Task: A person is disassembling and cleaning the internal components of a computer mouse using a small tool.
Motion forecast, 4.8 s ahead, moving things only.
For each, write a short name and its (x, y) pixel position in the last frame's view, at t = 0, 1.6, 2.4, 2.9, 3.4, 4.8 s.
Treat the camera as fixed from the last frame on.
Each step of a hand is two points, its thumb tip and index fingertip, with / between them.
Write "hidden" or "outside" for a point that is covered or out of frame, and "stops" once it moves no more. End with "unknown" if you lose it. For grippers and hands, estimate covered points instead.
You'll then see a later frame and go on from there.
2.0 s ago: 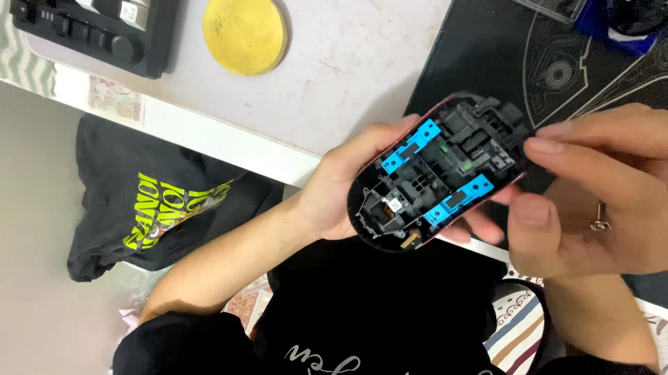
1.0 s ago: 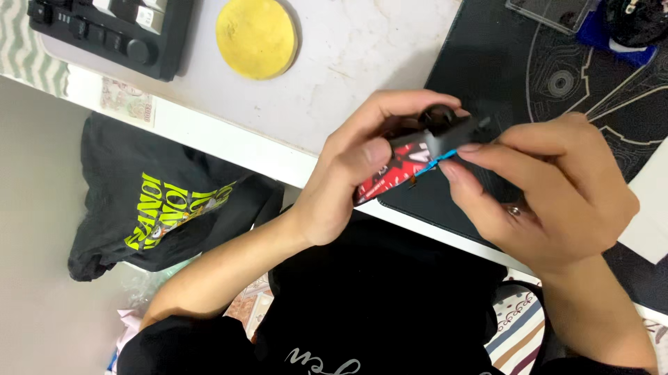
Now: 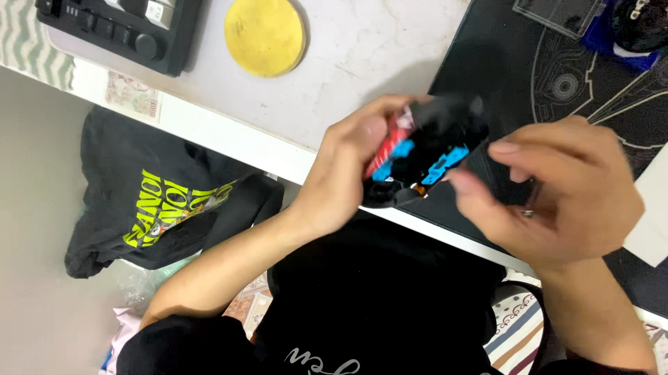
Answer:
red and black mouse shell: (423, 151) (423, 179) (423, 167) (419, 163) stops
small metal screwdriver: (530, 203) (570, 232) (485, 231) (482, 241) (499, 209) (495, 189)
left hand: (378, 114)/(431, 109) (409, 153)/(494, 149) (409, 146)/(465, 147) (405, 134)/(459, 123) (401, 125)/(453, 119) (421, 137)/(450, 134)
right hand: (446, 172)/(496, 152) (563, 235)/(544, 244) (459, 215)/(471, 219) (448, 190)/(459, 192) (479, 177)/(481, 167) (470, 153)/(463, 137)

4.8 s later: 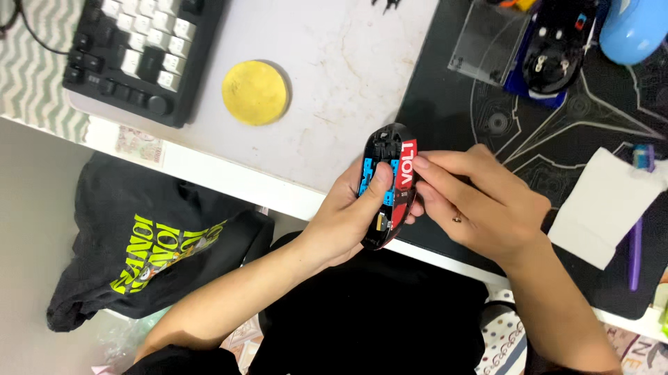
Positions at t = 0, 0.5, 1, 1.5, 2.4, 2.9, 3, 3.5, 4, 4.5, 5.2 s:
red and black mouse shell: (388, 185) (389, 186) (385, 186) (386, 183) (360, 150) (312, 114) (316, 118) (333, 121) (347, 130) (351, 138) (354, 135)
small metal screwdriver: (447, 204) (452, 220) (449, 227) (469, 209) (500, 76) hidden hidden hidden (410, 135) (405, 147) (411, 132)
left hand: (386, 167)/(412, 165) (395, 175)/(411, 164) (389, 167)/(405, 169) (391, 163)/(405, 164) (358, 120)/(380, 143) (302, 96)/(331, 86) (312, 98)/(339, 92) (326, 116)/(339, 70) (359, 175)/(354, 75) (360, 179)/(360, 74) (368, 174)/(364, 72)
right hand: (424, 177)/(417, 165) (426, 193)/(427, 174) (421, 198)/(422, 177) (414, 188)/(428, 171) (453, 40)/(448, 43) (419, 13)/(414, 19) (422, 18)/(417, 9) (533, 122)/(452, 68) (388, 143)/(395, 135) (371, 157)/(390, 146) (384, 146)/(395, 137)

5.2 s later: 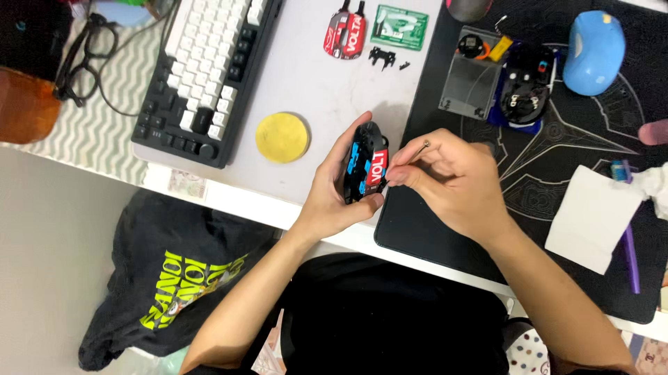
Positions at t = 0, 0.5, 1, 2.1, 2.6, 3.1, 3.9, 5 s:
red and black mouse shell: (366, 165) (353, 150) (337, 143) (344, 157) (340, 168) (351, 171) (357, 176) (359, 174)
small metal screwdriver: (412, 159) (422, 152) (401, 188) (463, 155) (402, 204) (415, 201) (438, 196) (428, 96)
left hand: (380, 196)/(371, 116) (374, 176)/(344, 115) (339, 147)/(341, 118) (314, 138)/(363, 138) (332, 153)/(346, 125) (350, 164)/(340, 131) (351, 162)/(344, 136) (361, 162)/(347, 141)
right hand: (392, 172)/(400, 164) (417, 154)/(405, 144) (399, 180)/(396, 178) (451, 161)/(408, 152) (378, 201)/(375, 183) (380, 195)/(375, 186) (420, 177)/(396, 165) (409, 96)/(404, 98)

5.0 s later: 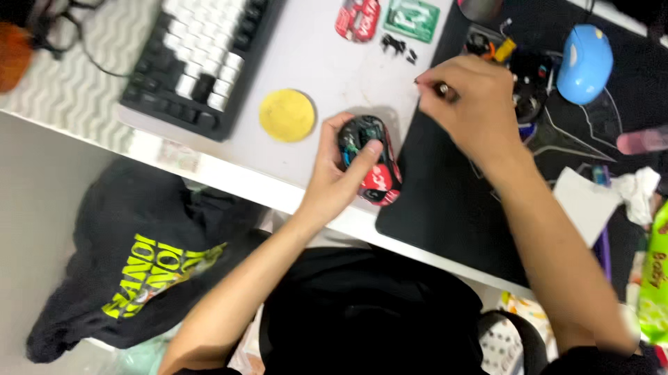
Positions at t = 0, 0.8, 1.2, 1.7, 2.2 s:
red and black mouse shell: (369, 160) (362, 161) (362, 174) (365, 179) (367, 179)
small metal screwdriver: (441, 90) (458, 133) (470, 165) (424, 184) (415, 181)
small black side button: (416, 82) (410, 69) stops
left hand: (374, 148)/(358, 126) (358, 136)/(359, 121) (363, 146)/(368, 138) (368, 150)/(379, 138) (373, 152)/(381, 140)
right hand: (422, 89)/(418, 89) (372, 276)/(366, 260) (450, 162)/(415, 150) (404, 189)/(400, 182) (387, 189)/(394, 186)

